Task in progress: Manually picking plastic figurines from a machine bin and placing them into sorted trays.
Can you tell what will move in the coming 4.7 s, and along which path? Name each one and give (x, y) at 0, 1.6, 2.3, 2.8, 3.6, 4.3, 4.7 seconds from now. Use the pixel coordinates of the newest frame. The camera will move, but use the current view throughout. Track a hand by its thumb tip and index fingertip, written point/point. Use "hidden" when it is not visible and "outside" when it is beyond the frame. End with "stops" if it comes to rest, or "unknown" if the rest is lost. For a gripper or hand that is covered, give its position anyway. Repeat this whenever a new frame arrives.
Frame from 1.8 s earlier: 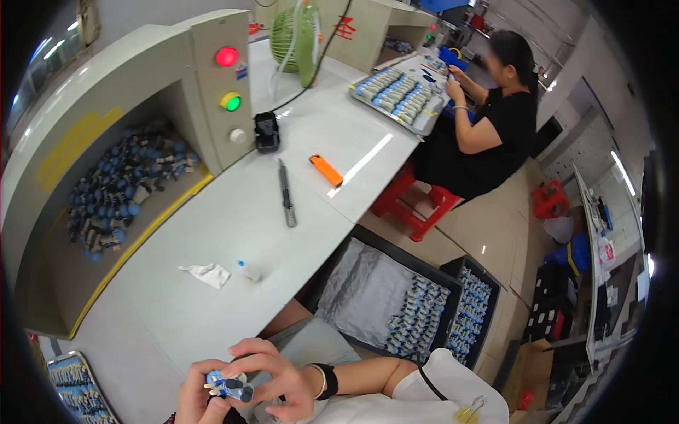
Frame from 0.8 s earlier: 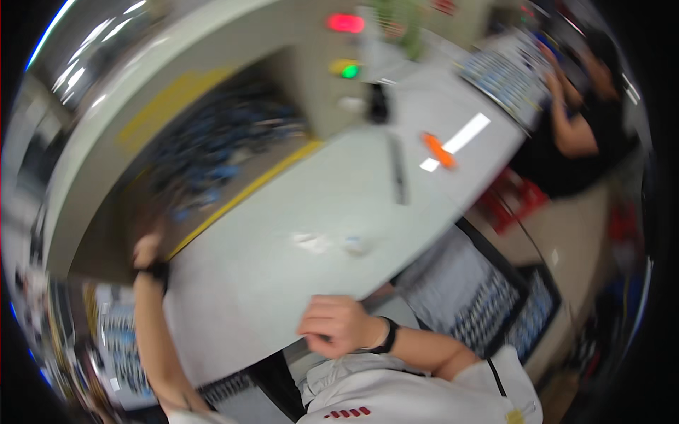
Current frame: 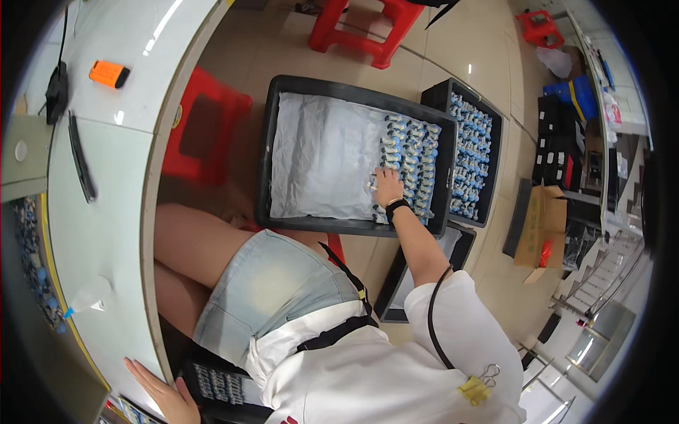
bunch of blue-haired figurines: (381, 215) hidden (380, 207) (380, 208) (376, 192) (196, 402) (170, 399)
left hand: (179, 377)/(134, 362) (73, 321)/(74, 315) (185, 377)/(129, 350) (185, 377)/(131, 349) (184, 384)/(131, 351) outside/(168, 371) (148, 412)/(146, 382)
right hand: (376, 191)/(377, 170) (330, 169)/(327, 165) (375, 221)/(378, 188) (377, 216)/(379, 197) (370, 198)/(371, 189) outside (176, 421)/(150, 418)

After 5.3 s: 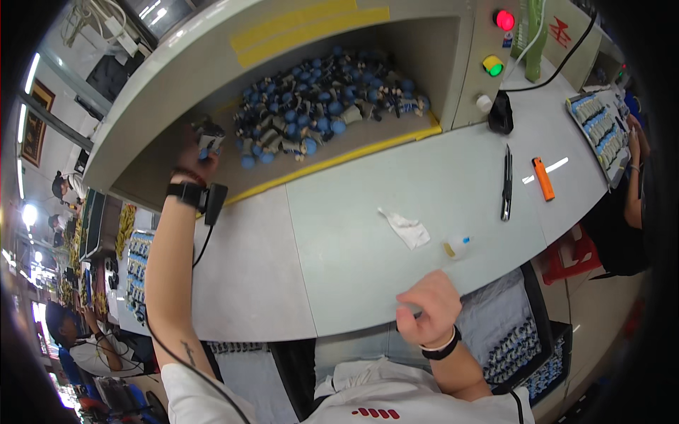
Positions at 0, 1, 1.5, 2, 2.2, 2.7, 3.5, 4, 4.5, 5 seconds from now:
left hand: (185, 125)/(207, 127) (211, 105)/(207, 102) (219, 112)/(214, 105) (229, 103)/(221, 97) (228, 111)/(224, 102) (209, 103)/(204, 102) (234, 120)/(245, 120) (336, 358)/(340, 304) (318, 355)/(331, 305) (323, 361)/(331, 308)
right hand: (401, 306)/(405, 301) (391, 303)/(396, 308) (392, 305)/(396, 312) (392, 304)/(397, 309) (392, 306)/(396, 311) (391, 303)/(394, 308) (381, 322)/(391, 327) (491, 339)/(507, 330) (483, 361)/(500, 332) (487, 359)/(501, 335)

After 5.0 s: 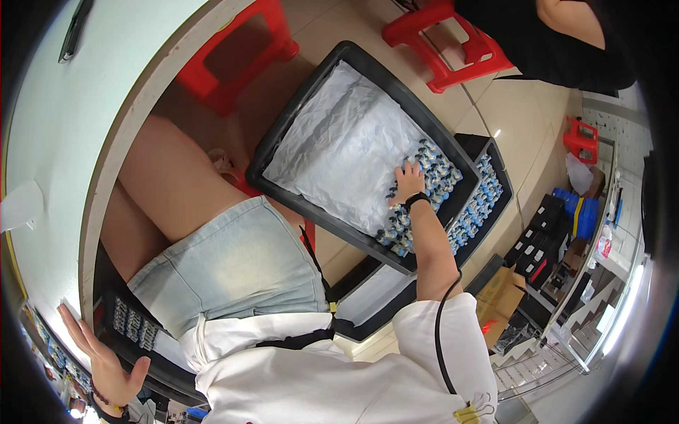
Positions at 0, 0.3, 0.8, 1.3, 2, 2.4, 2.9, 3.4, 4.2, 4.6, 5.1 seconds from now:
bunch of blue-haired figurines: (402, 182) (401, 183) (404, 184) (403, 185) (401, 187) (400, 193) (403, 190) (400, 190) (407, 190) (150, 419) hidden
right hand: (395, 204)/(399, 169) (394, 204)/(401, 170) (394, 198)/(407, 169) (393, 199)/(407, 169) (394, 192)/(409, 158) (395, 194)/(407, 171) (406, 189)/(418, 181) (402, 185)/(412, 176) (420, 184)/(422, 181) (283, 412)/(256, 379) unknown

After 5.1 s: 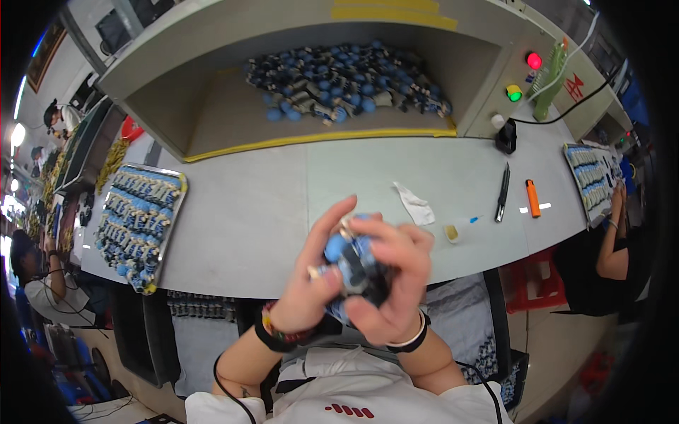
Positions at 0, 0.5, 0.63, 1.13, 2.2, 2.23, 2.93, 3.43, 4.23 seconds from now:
bunch of blue-haired figurines: (352, 267) (243, 107) (239, 109) hidden hidden hidden hidden hidden hidden
left hand: (340, 272)/(352, 207) (226, 86)/(238, 85) (234, 87)/(236, 85) (242, 94)/(247, 80) (232, 112)/(233, 99) (228, 110)/(230, 93) (250, 107)/(245, 101) (264, 99)/(251, 94) (269, 131)/(241, 113)
right hand: (345, 300)/(373, 244) (372, 257)/(396, 213) (371, 258)/(382, 226) (364, 260)/(367, 240) (355, 264)/(360, 249) (355, 264)/(359, 250) (382, 256)/(385, 248) (375, 257)/(375, 253) (334, 272)/(337, 269)

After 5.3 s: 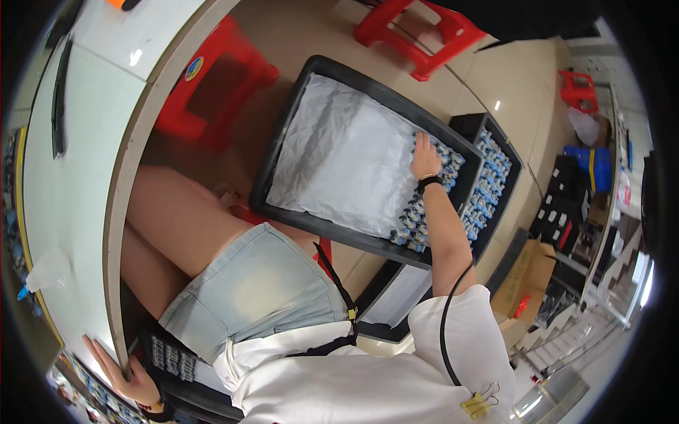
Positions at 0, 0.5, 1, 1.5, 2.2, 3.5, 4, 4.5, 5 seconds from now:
bunch of blue-haired figurines: (425, 146) (420, 145) (426, 147) (305, 211) (77, 397) hidden hidden hidden hidden
left hand: (121, 364)/(91, 338) (127, 370)/(98, 346) (131, 373)/(101, 346) (144, 378)/(101, 353) unknown
right hand: (416, 156)/(418, 136) (418, 149)/(415, 135) (422, 152)/(423, 143) (303, 246)/(330, 238) (124, 391)/(109, 388) (129, 384)/(129, 380) (147, 395)/(157, 372) (397, 239)/(410, 216) (391, 241)/(399, 211)

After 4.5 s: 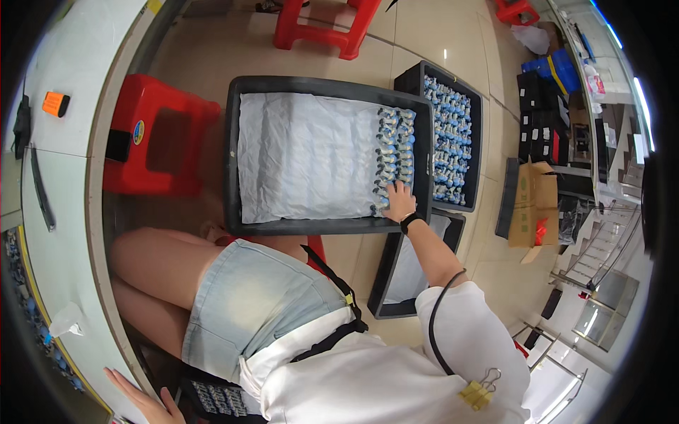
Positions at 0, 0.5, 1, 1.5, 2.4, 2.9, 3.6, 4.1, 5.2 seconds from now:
bunch of blue-haired figurines: (382, 201) (381, 202) (380, 204) (382, 203) (390, 199) (388, 204) (398, 200) (168, 379) outside
right hand: (384, 213)/(388, 187) (380, 217)/(375, 186) (378, 216)/(375, 198) (377, 214)/(376, 198) (379, 207)/(383, 193) (381, 205)/(383, 199) (401, 190)/(401, 189) (235, 375)/(227, 392) outside/(116, 414)

